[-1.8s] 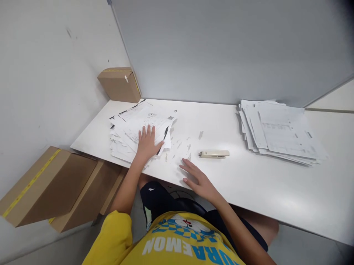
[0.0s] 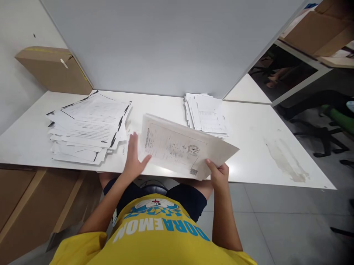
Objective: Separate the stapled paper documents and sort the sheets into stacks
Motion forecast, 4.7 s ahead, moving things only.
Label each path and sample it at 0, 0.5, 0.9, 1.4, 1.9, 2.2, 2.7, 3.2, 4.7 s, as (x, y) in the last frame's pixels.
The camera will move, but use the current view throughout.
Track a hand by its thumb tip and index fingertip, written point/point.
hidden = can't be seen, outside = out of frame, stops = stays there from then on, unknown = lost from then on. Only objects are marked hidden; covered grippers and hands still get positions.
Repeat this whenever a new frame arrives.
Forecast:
document with round seal and QR code: (183, 149) (179, 153) (186, 152) (212, 149) (213, 154) (206, 157) (206, 154) (252, 120) (204, 118)
cream stapler: (164, 142) (164, 142) (165, 139) (165, 136) (166, 136) (167, 137) (167, 136) (167, 137) (149, 141)
left hand: (151, 156)/(141, 135) (139, 146)/(141, 142) (152, 140)/(153, 143) (163, 139)/(164, 131) (161, 138)/(164, 132) (160, 138)/(164, 132) (160, 139)/(165, 133) (160, 137)/(163, 130) (113, 139)/(109, 130)
right hand: (205, 158)/(206, 158) (206, 157)/(204, 150) (215, 159)/(217, 156) (235, 154)/(236, 152) (238, 160)/(238, 158) (231, 160)/(231, 158) (230, 158)/(230, 157) (275, 146)/(281, 142) (244, 153)/(243, 153)

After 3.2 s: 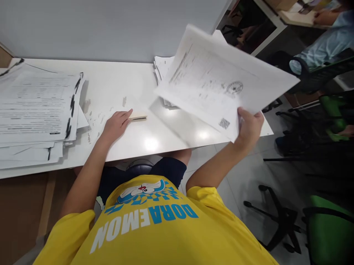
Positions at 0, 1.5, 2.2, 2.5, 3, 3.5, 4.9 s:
document with round seal and QR code: (218, 82) (175, 72) stops
document with dense text and tables: (36, 107) (27, 117) (72, 133) (88, 134) (79, 116) (123, 111) (151, 128)
cream stapler: (135, 117) (102, 126) (102, 126) (102, 126) (102, 126) hidden hidden
left hand: (129, 119)/(132, 110) (66, 131)/(57, 120) (75, 170)/(81, 156) (58, 164)/(59, 153) (32, 138)/(44, 134) (75, 142)/(72, 127) (122, 115)/(121, 112)
right hand: (237, 110)/(241, 106) (212, 121)/(212, 121) (95, 141)/(95, 137) (101, 127)/(102, 119) (78, 121)/(73, 106) (151, 127)/(156, 115) (169, 142)/(166, 138)

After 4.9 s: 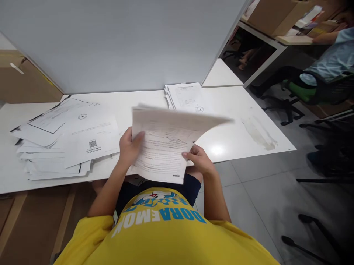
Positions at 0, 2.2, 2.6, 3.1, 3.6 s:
document with dense text and tables: (166, 144) hidden (198, 134) (252, 75) (192, 100)
left hand: (143, 134)/(142, 131) (154, 133)/(154, 131) (155, 134)/(153, 133) (154, 135)/(153, 136) (154, 135)/(152, 137)

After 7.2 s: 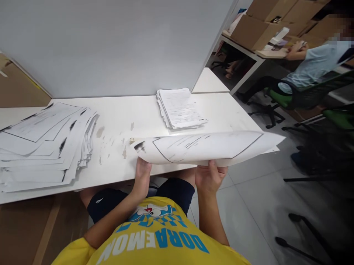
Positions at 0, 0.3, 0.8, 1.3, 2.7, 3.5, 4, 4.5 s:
bordered certificate set with QR code sheet: (205, 147) (198, 139) (187, 142) (185, 143) (184, 160) (211, 105) (198, 111) (188, 114)
cream stapler: (132, 141) (132, 141) (132, 141) (132, 141) (148, 141) (147, 143) (144, 146) (144, 146)
left hand: (148, 164)/(145, 149) (160, 140)/(156, 128) (156, 144)/(155, 137) (156, 143)/(152, 134) (147, 144)/(150, 138) (147, 144)/(150, 138) (145, 144)/(145, 133) (73, 146)/(52, 135)
right hand: (208, 159)/(216, 148) (201, 157)/(203, 148) (218, 151)/(219, 147) (210, 150)/(210, 148) (209, 164)/(208, 162) (214, 138)/(217, 141) unknown

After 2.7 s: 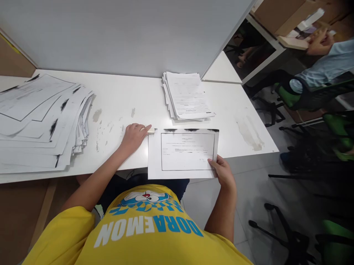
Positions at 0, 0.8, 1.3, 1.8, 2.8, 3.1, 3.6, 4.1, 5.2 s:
bordered certificate set with QR code sheet: (184, 153) (224, 96) (206, 101) (194, 104) (191, 102) stops
bordered certificate set with black smudges: (36, 99) (36, 99) (36, 99) (36, 99) (30, 108) (56, 130) (71, 143) (73, 148) outside
cream stapler: (148, 130) (146, 132) (141, 135) stops
left hand: (146, 133)/(151, 127) (147, 133)/(150, 126) (144, 133)/(146, 121) (62, 129)/(34, 113) (12, 118)/(14, 106) (59, 156)/(66, 141) (27, 150)/(26, 144) (29, 154)/(34, 148) outside
right hand: (208, 158)/(207, 155) (218, 133)/(221, 136) unknown

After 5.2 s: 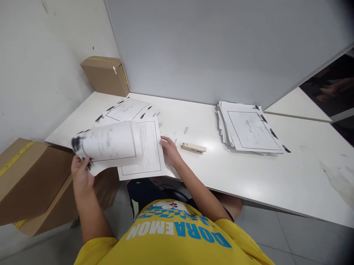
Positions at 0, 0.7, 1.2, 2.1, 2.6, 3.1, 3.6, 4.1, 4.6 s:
bordered certificate set with black smudges: (108, 144) (96, 166) (182, 158) (228, 170) (241, 182) (247, 179) (262, 180) (248, 177) (241, 176)
single bordered certificate sheet: (145, 151) (132, 135) (127, 131) stops
cream stapler: (194, 148) (194, 148) (194, 148) (194, 148) (194, 148) (194, 148) (194, 148) (201, 146) (197, 144)
left hand: (94, 156)/(89, 152) (86, 167)/(89, 161) (160, 154)/(161, 148) (206, 151)/(202, 140) (217, 162)/(218, 150) (216, 158)/(223, 152) (216, 154)/(214, 142) (205, 149)/(211, 138) (198, 145)/(200, 138)
right hand: (161, 139)/(160, 138) (146, 129)/(154, 124) (211, 161)/(186, 158) (243, 187)/(239, 179) (259, 198)/(255, 190) (252, 196)/(254, 189) (258, 193)/(259, 187) (255, 189)/(256, 185) (249, 188)/(253, 186)

